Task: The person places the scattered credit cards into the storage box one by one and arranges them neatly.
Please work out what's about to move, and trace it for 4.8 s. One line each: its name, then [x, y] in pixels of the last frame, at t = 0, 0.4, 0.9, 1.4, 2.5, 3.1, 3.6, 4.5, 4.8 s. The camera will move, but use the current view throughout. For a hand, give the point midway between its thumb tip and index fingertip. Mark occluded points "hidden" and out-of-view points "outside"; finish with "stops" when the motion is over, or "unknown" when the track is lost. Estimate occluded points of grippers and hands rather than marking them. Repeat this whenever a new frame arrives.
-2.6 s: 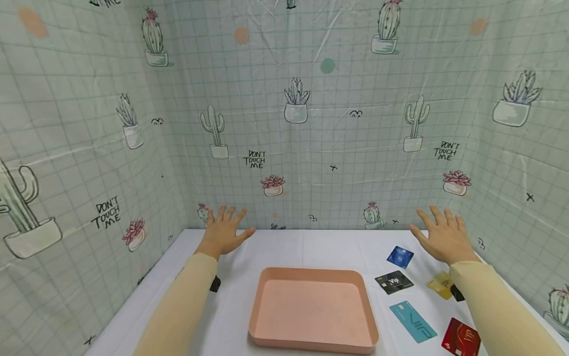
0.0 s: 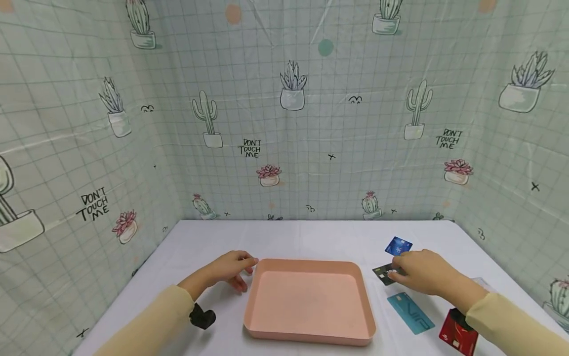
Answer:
light blue VIP card: [411, 311] [411, 311] [410, 312] [416, 316] [412, 313] [394, 274] [353, 271] [331, 279] [322, 285]
right hand: [392, 274] [390, 296] [397, 307] [400, 306] [404, 293] [394, 262] [358, 260] [336, 267] [327, 273]

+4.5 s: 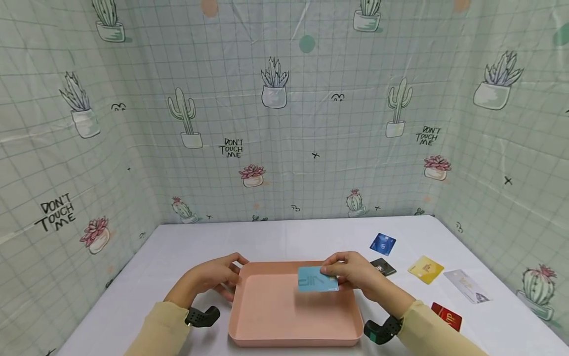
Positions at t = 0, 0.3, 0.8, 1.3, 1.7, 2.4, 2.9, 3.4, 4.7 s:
light blue VIP card: [317, 279] [308, 286] [295, 294] [279, 305] [274, 316] [267, 325] [258, 327] stops
right hand: [322, 267] [313, 273] [301, 281] [287, 291] [282, 300] [274, 309] [267, 315] stops

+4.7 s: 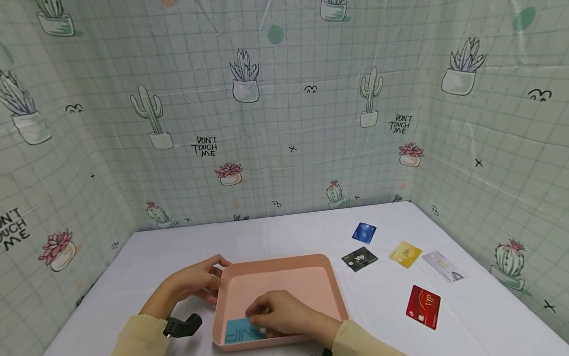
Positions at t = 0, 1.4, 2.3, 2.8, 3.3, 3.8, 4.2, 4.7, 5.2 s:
right hand: [251, 316] [321, 259] [388, 263] [421, 280] [413, 294] [413, 295] [415, 295] [417, 295] [419, 291]

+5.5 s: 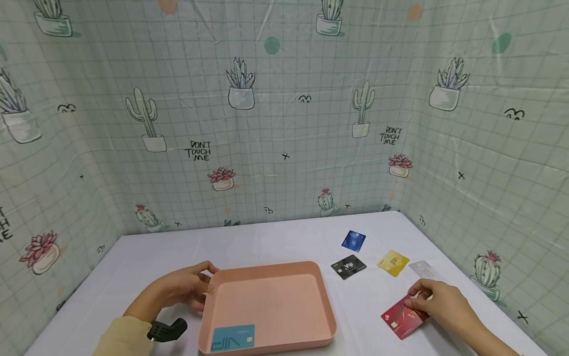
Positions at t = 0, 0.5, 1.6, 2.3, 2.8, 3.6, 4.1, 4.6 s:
red VIP card: [405, 316] [404, 314] [388, 292] [373, 280] [364, 275] [348, 275] [339, 276] [330, 277]
right hand: [407, 295] [406, 291] [398, 277] [387, 266] [377, 263] [363, 263] [355, 263] [346, 263]

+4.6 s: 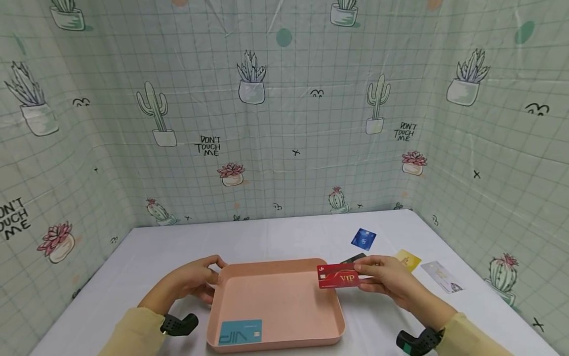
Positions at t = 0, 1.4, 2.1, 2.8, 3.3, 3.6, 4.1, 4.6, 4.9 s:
red VIP card: [339, 276] [310, 279] [294, 283] [270, 286] [257, 292] [253, 292] [252, 289] [247, 295] [243, 298]
right hand: [356, 262] [329, 266] [312, 269] [288, 271] [276, 276] [271, 276] [269, 272] [266, 280] [264, 283]

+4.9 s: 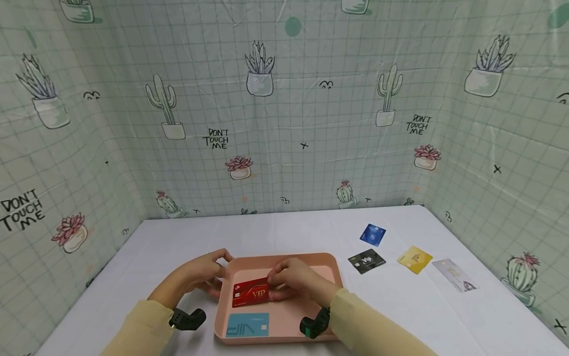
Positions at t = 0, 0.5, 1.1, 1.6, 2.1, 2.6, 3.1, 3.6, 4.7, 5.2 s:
right hand: [271, 277] [264, 287] [262, 296] [269, 291] [275, 284] [284, 275] [295, 260] [313, 249] [351, 243] [363, 244]

